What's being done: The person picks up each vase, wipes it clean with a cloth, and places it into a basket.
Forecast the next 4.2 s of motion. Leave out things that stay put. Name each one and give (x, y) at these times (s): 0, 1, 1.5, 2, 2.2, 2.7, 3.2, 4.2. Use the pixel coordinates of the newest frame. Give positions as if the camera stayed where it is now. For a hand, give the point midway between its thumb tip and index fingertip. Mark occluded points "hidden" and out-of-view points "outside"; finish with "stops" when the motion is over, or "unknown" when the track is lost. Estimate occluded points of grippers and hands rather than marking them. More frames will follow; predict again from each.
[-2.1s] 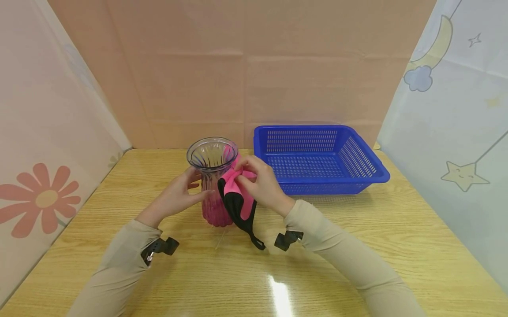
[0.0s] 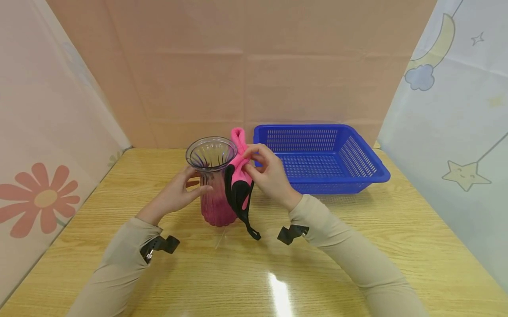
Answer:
pink cloth with black trim: (240, 181) (237, 196) (240, 203) (243, 209) (245, 211) (247, 214) (245, 211) (238, 200)
right hand: (247, 162) (236, 178) (241, 186) (242, 192) (243, 195) (244, 198) (243, 193) (240, 181)

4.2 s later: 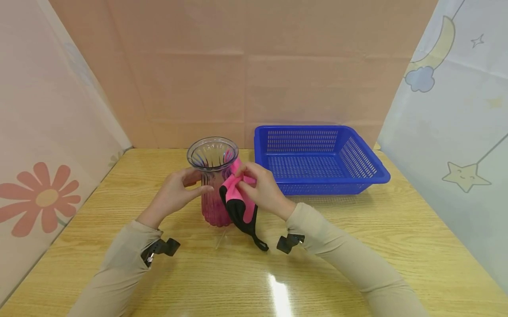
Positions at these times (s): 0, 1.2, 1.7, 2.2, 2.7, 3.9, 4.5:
pink cloth with black trim: (239, 200) (239, 187) (239, 185) (237, 192) (238, 198) (242, 206) (240, 203)
right hand: (240, 181) (246, 167) (246, 166) (240, 173) (238, 180) (242, 190) (240, 185)

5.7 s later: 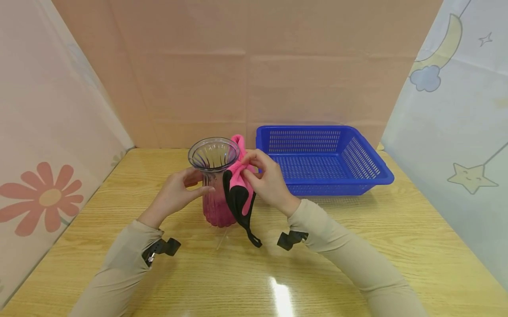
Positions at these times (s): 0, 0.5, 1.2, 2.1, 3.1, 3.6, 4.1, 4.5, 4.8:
pink cloth with black trim: (239, 187) (238, 194) (239, 201) (244, 208) (248, 214) (244, 207) (240, 197) (242, 186) (243, 182)
right hand: (246, 168) (241, 174) (241, 183) (244, 190) (246, 198) (245, 190) (242, 177) (249, 167) (252, 163)

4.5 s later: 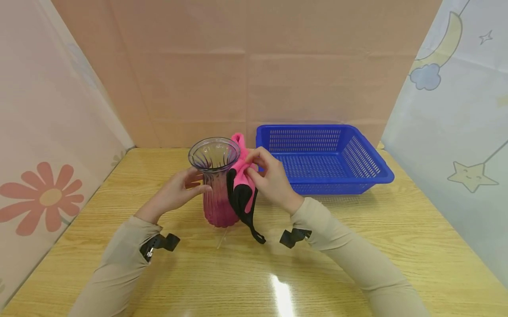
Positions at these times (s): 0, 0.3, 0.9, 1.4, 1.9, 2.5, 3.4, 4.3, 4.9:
pink cloth with black trim: (242, 186) (243, 181) (241, 186) (240, 192) (241, 200) (246, 208) (246, 207) (243, 186) (239, 198)
right hand: (250, 167) (252, 163) (248, 168) (243, 173) (242, 182) (246, 191) (245, 190) (250, 168) (241, 180)

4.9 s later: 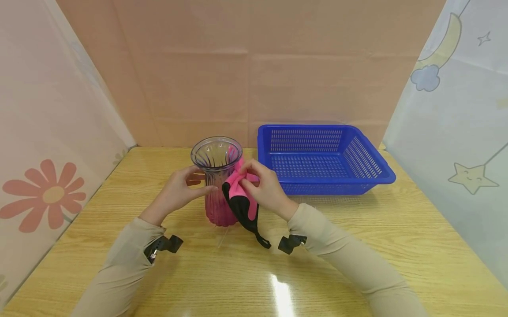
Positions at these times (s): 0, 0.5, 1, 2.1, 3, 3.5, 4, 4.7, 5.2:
pink cloth with black trim: (241, 196) (245, 205) (248, 207) (257, 209) (285, 212) (312, 214) (330, 218) (312, 225) (311, 227)
right hand: (244, 179) (246, 188) (249, 189) (264, 198) (294, 205) (322, 207) (343, 215) (307, 224) (295, 227)

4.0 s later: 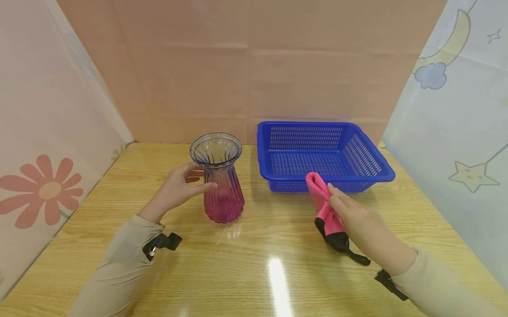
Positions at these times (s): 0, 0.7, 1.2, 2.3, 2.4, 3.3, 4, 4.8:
pink cloth with black trim: (329, 217) (311, 223) (310, 225) (307, 228) stops
right hand: (342, 213) (306, 222) (293, 225) (293, 222) (295, 217) (338, 180) (343, 180) (343, 180)

